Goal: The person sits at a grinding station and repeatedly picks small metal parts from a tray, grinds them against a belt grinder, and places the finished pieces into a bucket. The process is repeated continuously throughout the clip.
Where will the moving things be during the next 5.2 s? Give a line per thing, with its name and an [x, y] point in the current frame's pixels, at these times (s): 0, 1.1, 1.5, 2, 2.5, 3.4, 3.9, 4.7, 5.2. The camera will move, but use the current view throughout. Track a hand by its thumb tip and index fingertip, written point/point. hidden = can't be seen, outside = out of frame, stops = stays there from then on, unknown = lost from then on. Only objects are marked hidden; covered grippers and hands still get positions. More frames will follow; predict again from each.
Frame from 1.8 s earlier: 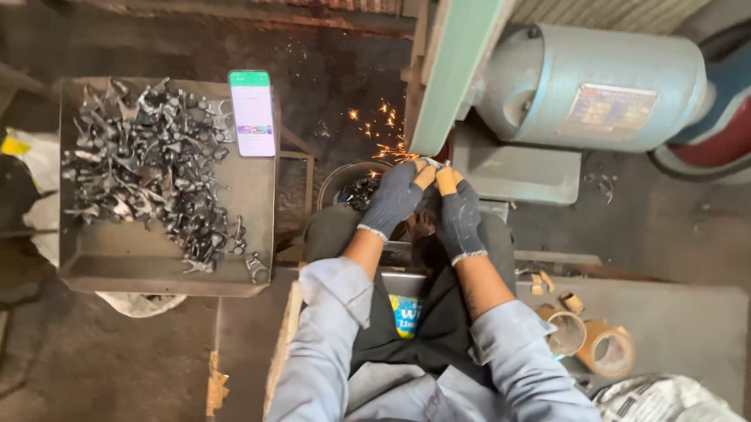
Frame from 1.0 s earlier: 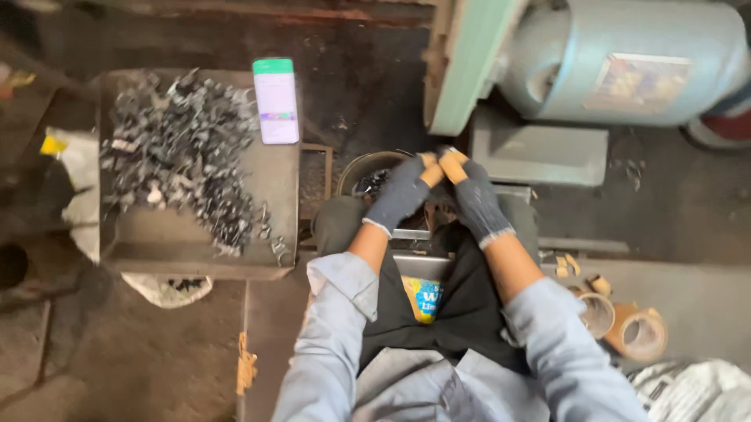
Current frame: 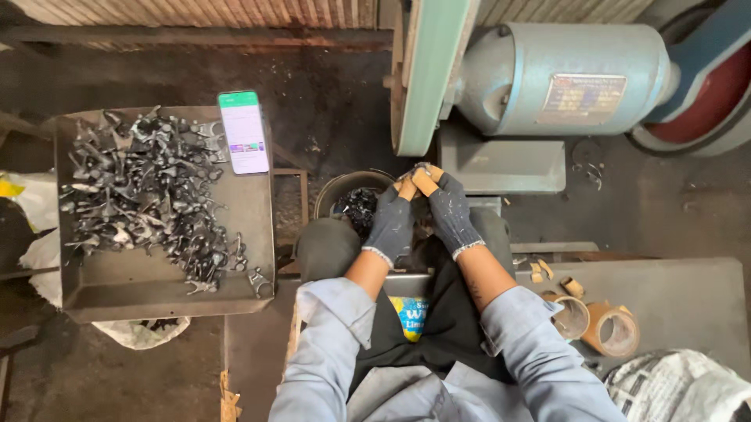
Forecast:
small forked metal part: [412, 172] [418, 185] [407, 164] [419, 216] [410, 168] [407, 167] [433, 155] hidden hidden
small forked metal part: [238, 253] [238, 253] [238, 253] [238, 253] [238, 253] [238, 253] hidden hidden [234, 224]
left hand: [407, 178]/[417, 174] [423, 204]/[426, 182] [414, 178]/[417, 169] [435, 240]/[425, 200] [408, 169]/[417, 176] [415, 188]/[419, 183] [440, 165]/[447, 170] [250, 160]/[246, 163] [258, 220]/[252, 223]
right hand: [420, 171]/[412, 171] [425, 202]/[418, 177] [406, 169]/[402, 178] [424, 218]/[407, 218] [404, 182]/[401, 177] [411, 159]/[404, 169] [449, 144]/[440, 151] [378, 247]/[381, 225] [378, 257]/[378, 237]

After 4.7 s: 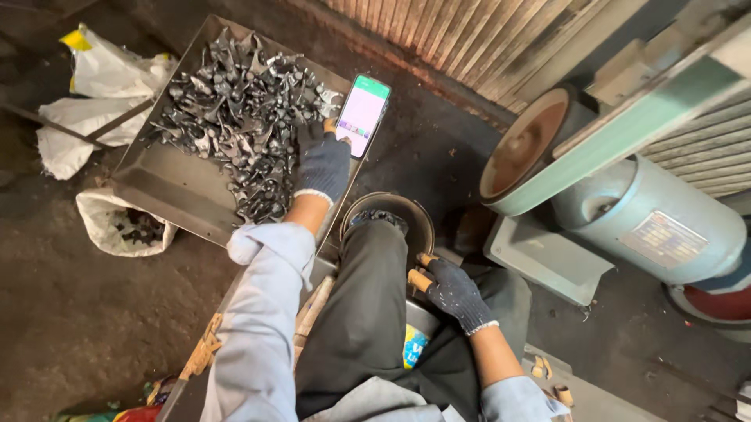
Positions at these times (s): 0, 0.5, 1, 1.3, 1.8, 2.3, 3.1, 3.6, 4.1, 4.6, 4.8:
small forked metal part: hidden [306, 188] [452, 263] [467, 273] [435, 263] [423, 279] [423, 284] [447, 254] [473, 217] [492, 225] [492, 219]
left hand: [348, 143]/[340, 143] [324, 196]/[316, 196] [451, 269]/[449, 246] [456, 300]/[465, 265] [432, 284]/[426, 275] [415, 298]/[415, 297] [415, 300]/[416, 292] [443, 258]/[443, 240] [473, 229]/[458, 227] [486, 231]/[479, 226] [488, 223]/[485, 223]
right hand: [414, 276]/[422, 258] [415, 285]/[418, 268] [460, 278]/[454, 264] [461, 287]/[452, 271] [437, 268]/[429, 266] [418, 295]/[420, 289] [420, 296]/[422, 293] [451, 259]/[440, 253] [478, 215]/[464, 209] [504, 233]/[492, 227] [498, 224]/[487, 220]

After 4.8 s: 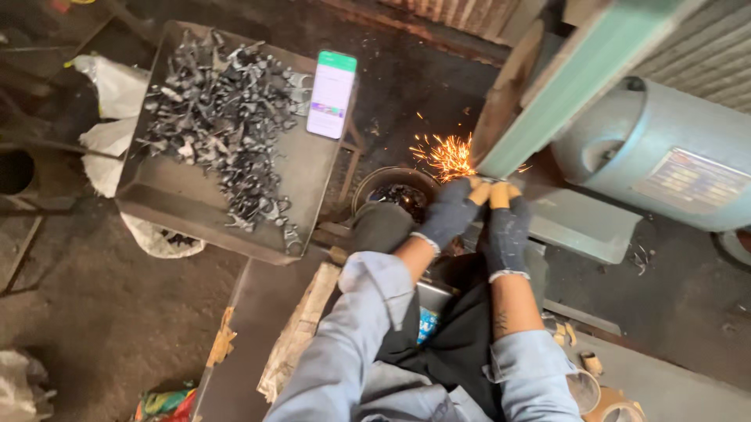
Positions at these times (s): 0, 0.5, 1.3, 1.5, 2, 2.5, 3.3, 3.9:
small forked metal part: [489, 181] [480, 209] [480, 180] [484, 192] [468, 179] [466, 223] [480, 207] [483, 230]
left hand: [488, 185]/[487, 185] [479, 225]/[477, 213] [474, 189]/[465, 183] [482, 201]/[480, 191] [465, 181]/[465, 179] [462, 243]/[464, 219] [473, 230]/[487, 206] [477, 256]/[488, 230]
right hand: [496, 185]/[486, 181] [486, 211]/[500, 200] [491, 180]/[478, 170] [492, 197]/[483, 184] [476, 184]/[466, 182] [465, 232]/[477, 226] [466, 226]/[487, 189] [480, 254]/[480, 217]

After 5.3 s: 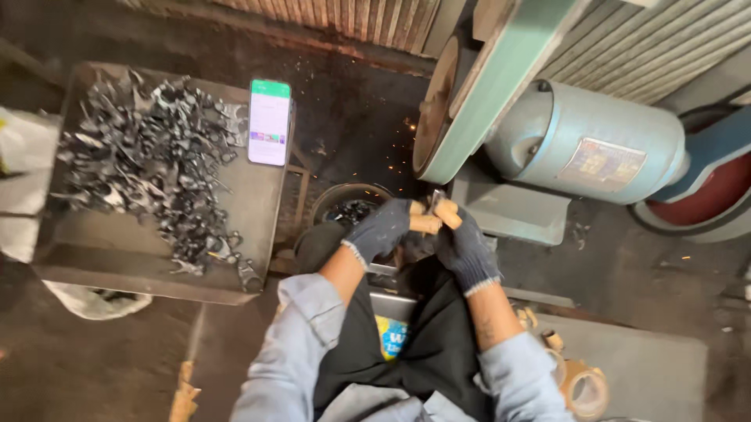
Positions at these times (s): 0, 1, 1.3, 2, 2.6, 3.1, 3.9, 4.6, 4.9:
small forked metal part: hidden [256, 210] [398, 238] [413, 224] [415, 194] [425, 188] [417, 194] [420, 187] [424, 199]
left hand: [430, 222]/[425, 231] [275, 222]/[269, 206] [404, 248]/[393, 222] [411, 227]/[414, 234] [413, 204]/[412, 200] [422, 196]/[425, 189] [412, 207]/[409, 199] [420, 195]/[412, 188] [420, 202]/[428, 202]
right hand: [439, 206]/[432, 208] [369, 274]/[371, 248] [401, 252]/[412, 223] [421, 227]/[407, 223] [422, 196]/[409, 200] [434, 197]/[424, 198] [423, 198]/[419, 196] [432, 187]/[416, 185] [435, 201]/[427, 194]

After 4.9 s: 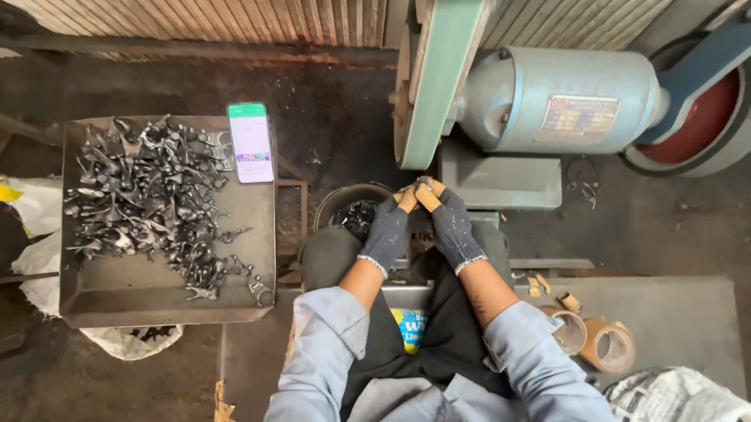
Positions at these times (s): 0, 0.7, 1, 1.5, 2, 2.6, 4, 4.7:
small forked metal part: [414, 186] [432, 181] [415, 210] [412, 180] [418, 229] [411, 183] [434, 171] hidden
left hand: [411, 190]/[420, 188] [425, 190]/[424, 183] [411, 233]/[415, 198] [419, 192]/[424, 188] [432, 252]/[422, 218] [408, 185]/[419, 182] [436, 179]/[444, 183] [227, 135]/[221, 129]
right hand: [424, 186]/[416, 180] [433, 188]/[427, 178] [414, 227]/[419, 211] [402, 195]/[402, 193] [424, 228]/[405, 223] [404, 197]/[403, 191] [446, 156]/[444, 170] [374, 270]/[369, 261]

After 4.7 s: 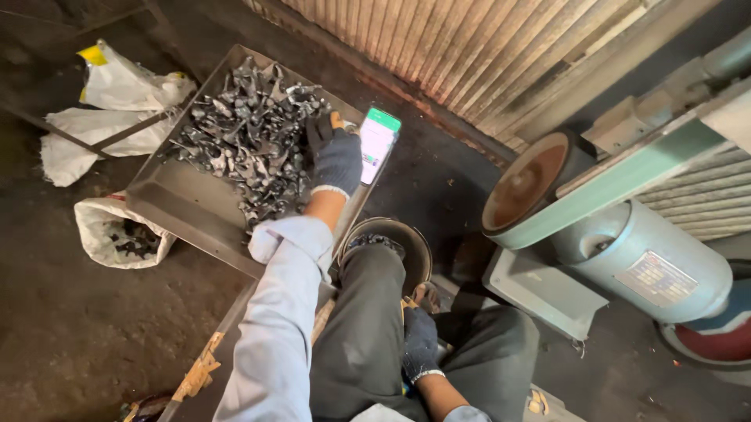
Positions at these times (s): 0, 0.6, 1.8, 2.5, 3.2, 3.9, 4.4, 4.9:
small forked metal part: hidden hidden hidden [318, 201] [467, 309] [485, 254] [499, 259] [481, 255]
left hand: [357, 132]/[352, 124] [350, 168]/[353, 154] [348, 179]/[340, 190] [326, 210]/[324, 200] [464, 314]/[457, 305] [471, 253]/[475, 254] [489, 264]/[492, 264] [471, 269]/[470, 259]
right hand: [399, 311]/[395, 300] [391, 315]/[394, 311] [390, 308]/[392, 304] [398, 293]/[403, 285] [469, 309]/[448, 300] [485, 261]/[480, 256] [505, 267]/[497, 261] [481, 261]/[473, 254]

